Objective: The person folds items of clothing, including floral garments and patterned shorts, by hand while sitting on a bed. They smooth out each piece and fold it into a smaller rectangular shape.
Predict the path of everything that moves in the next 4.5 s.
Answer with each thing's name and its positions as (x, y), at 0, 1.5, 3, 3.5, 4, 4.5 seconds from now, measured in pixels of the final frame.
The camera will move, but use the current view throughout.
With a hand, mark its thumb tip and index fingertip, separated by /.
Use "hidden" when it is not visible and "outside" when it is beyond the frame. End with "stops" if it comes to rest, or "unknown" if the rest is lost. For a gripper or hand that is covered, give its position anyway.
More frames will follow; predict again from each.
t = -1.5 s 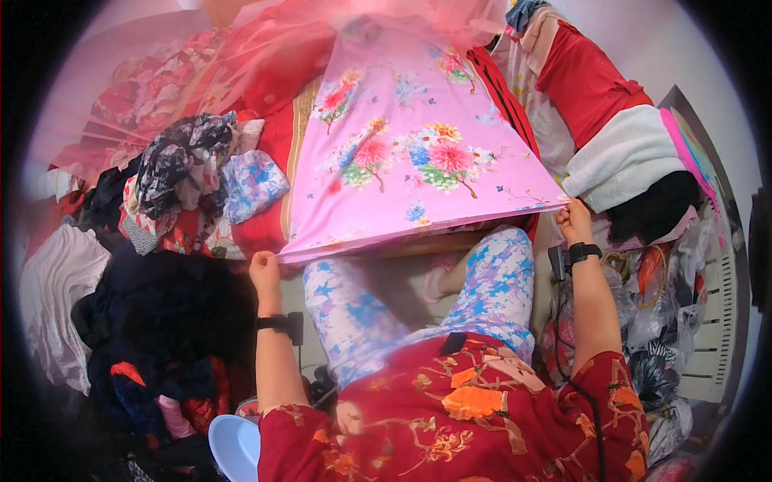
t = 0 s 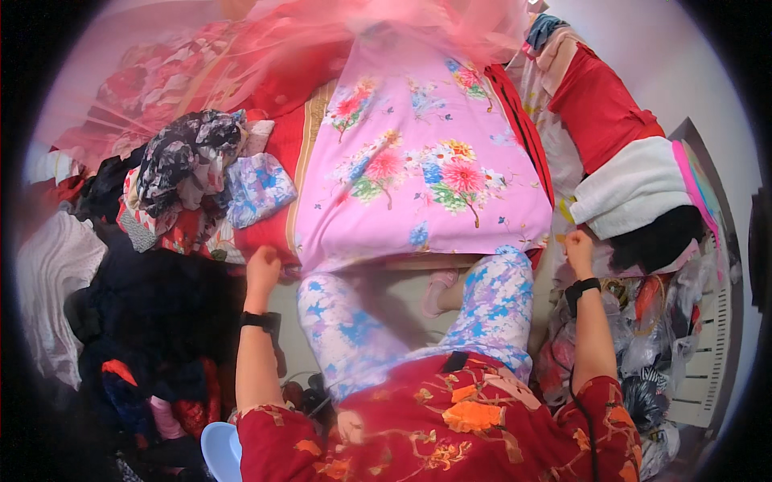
pink floral cloth: (419, 163) (396, 151) (412, 159) (401, 152) stops
black floral shorts: (187, 157) (187, 157) (187, 157) (187, 157) (187, 157) (162, 160)
left hand: (282, 257)/(280, 254) (289, 135)/(282, 134) (306, 247)/(288, 221) (293, 240)/(289, 244) (204, 198)/(189, 194) (101, 149)/(106, 138)
right hand: (559, 234)/(559, 234) (478, 164)/(476, 134) (526, 226)/(540, 207) (516, 211)/(532, 191) (424, 240)/(425, 202) (426, 243)/(414, 204)

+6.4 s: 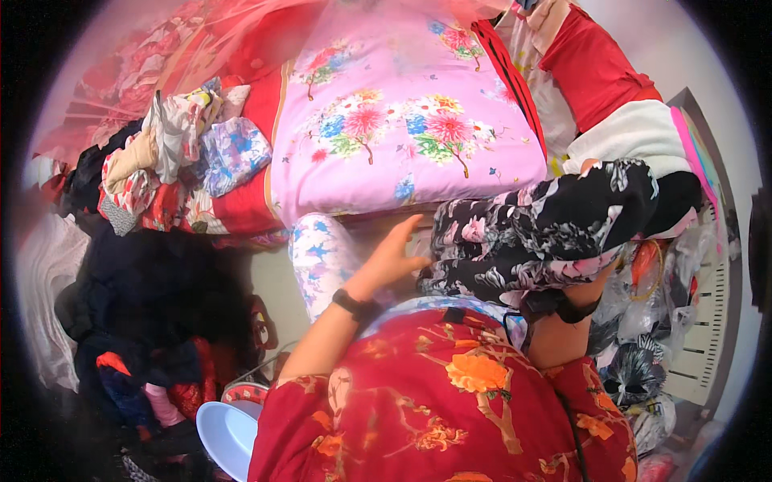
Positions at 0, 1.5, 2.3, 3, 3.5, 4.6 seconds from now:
black floral shorts: (543, 229) (424, 161) (398, 161) (458, 155) (447, 108) (396, 110)
left hand: (425, 257)/(420, 213) (378, 208)/(343, 166) (274, 169)/(281, 143) (306, 176)/(316, 153) (180, 73)/(205, 49) (344, 194)/(349, 184)
right hand: (574, 252)/(600, 228) (404, 189)/(391, 182) (487, 173)/(482, 153) (588, 110)/(572, 78) (623, 46)/(610, 33) (505, 175)/(499, 156)

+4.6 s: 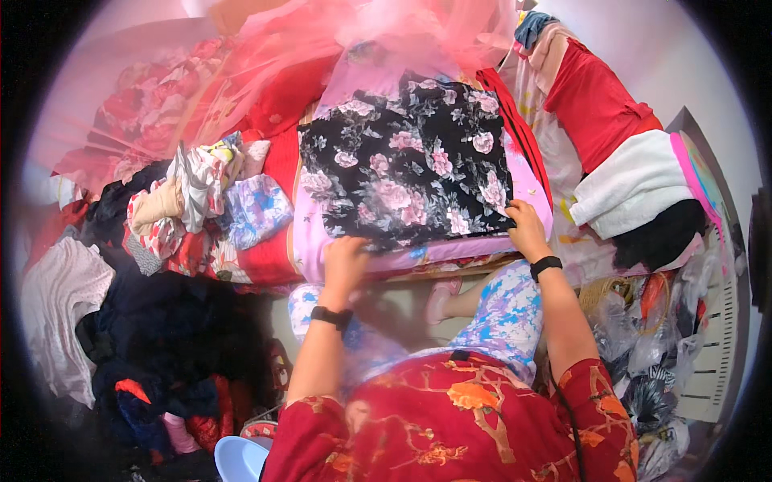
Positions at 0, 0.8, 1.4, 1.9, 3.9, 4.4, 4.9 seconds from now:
black floral shorts: (408, 166) (402, 167) (403, 177) (408, 173) (405, 177) stops
left hand: (362, 250)/(366, 240) (353, 235)/(356, 234) (357, 262)/(358, 254) (360, 256)/(355, 252) (315, 216)/(316, 228) (300, 236)/(299, 241) (324, 203)/(315, 208)
right hand: (513, 223)/(506, 206) (499, 220)/(494, 207) (499, 230)/(493, 215) (496, 230)/(501, 210) (513, 184)/(523, 190) (521, 191)/(526, 192) (496, 141)/(497, 146)

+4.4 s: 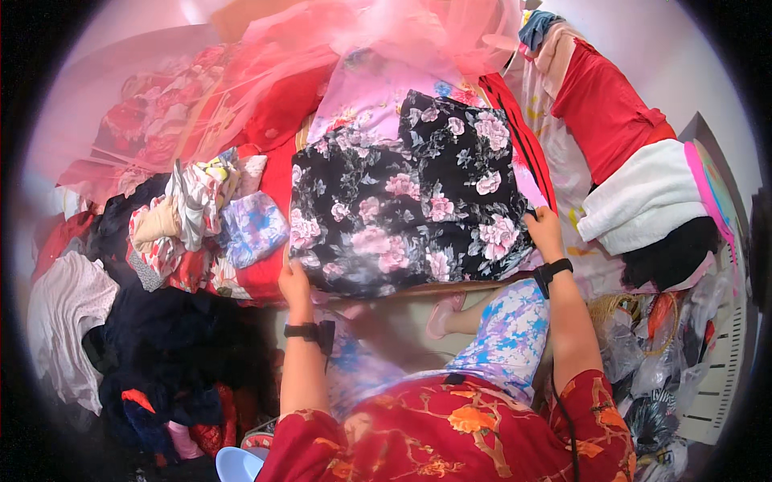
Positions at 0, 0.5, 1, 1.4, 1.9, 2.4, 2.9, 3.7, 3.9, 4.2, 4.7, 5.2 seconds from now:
black floral shorts: (408, 207) (408, 205) (407, 211) (409, 209) (412, 216) (416, 219) (409, 221) (412, 217) (409, 223) (410, 214) (413, 209) (404, 216)
left hand: (299, 256)/(299, 260) (321, 225)/(313, 228) (298, 222)/(297, 229) (304, 219)/(306, 224) (296, 218)/(299, 227) (287, 222)/(290, 232) (304, 201)/(301, 189) (373, 159)/(377, 156) (371, 162)/(374, 156) (376, 150)/(377, 138) (391, 307)/(395, 305) (378, 291)/(376, 279)
right hand: (527, 211)/(533, 211) (502, 156)/(503, 160) (523, 165)/(515, 170) (513, 161)/(513, 165) (537, 153)/(537, 158) (546, 162)/(544, 165) (497, 142)/(500, 126) (463, 124)/(465, 114) (455, 140)/(453, 127) (471, 126)/(473, 114) (502, 277)/(502, 275) (489, 262)/(488, 262)

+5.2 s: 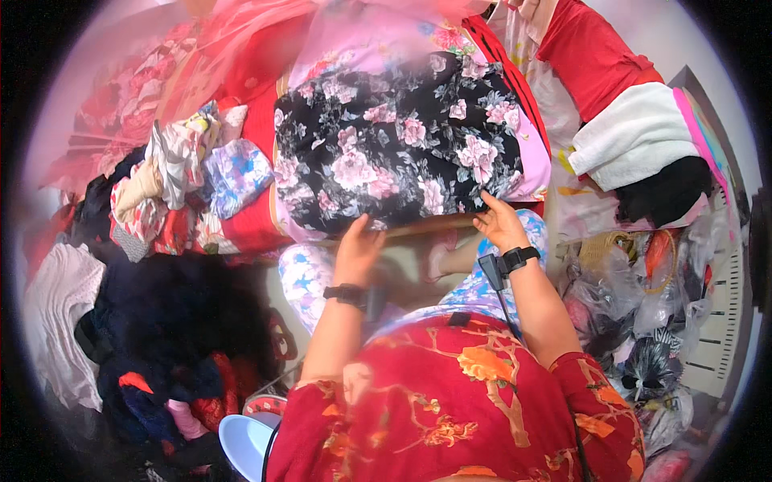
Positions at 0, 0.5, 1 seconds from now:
left hand: (372, 224)/(369, 213) (340, 180)/(347, 181) (352, 181)/(351, 176)
right hand: (485, 191)/(484, 192) (490, 178)/(491, 169) (441, 213)/(440, 215)

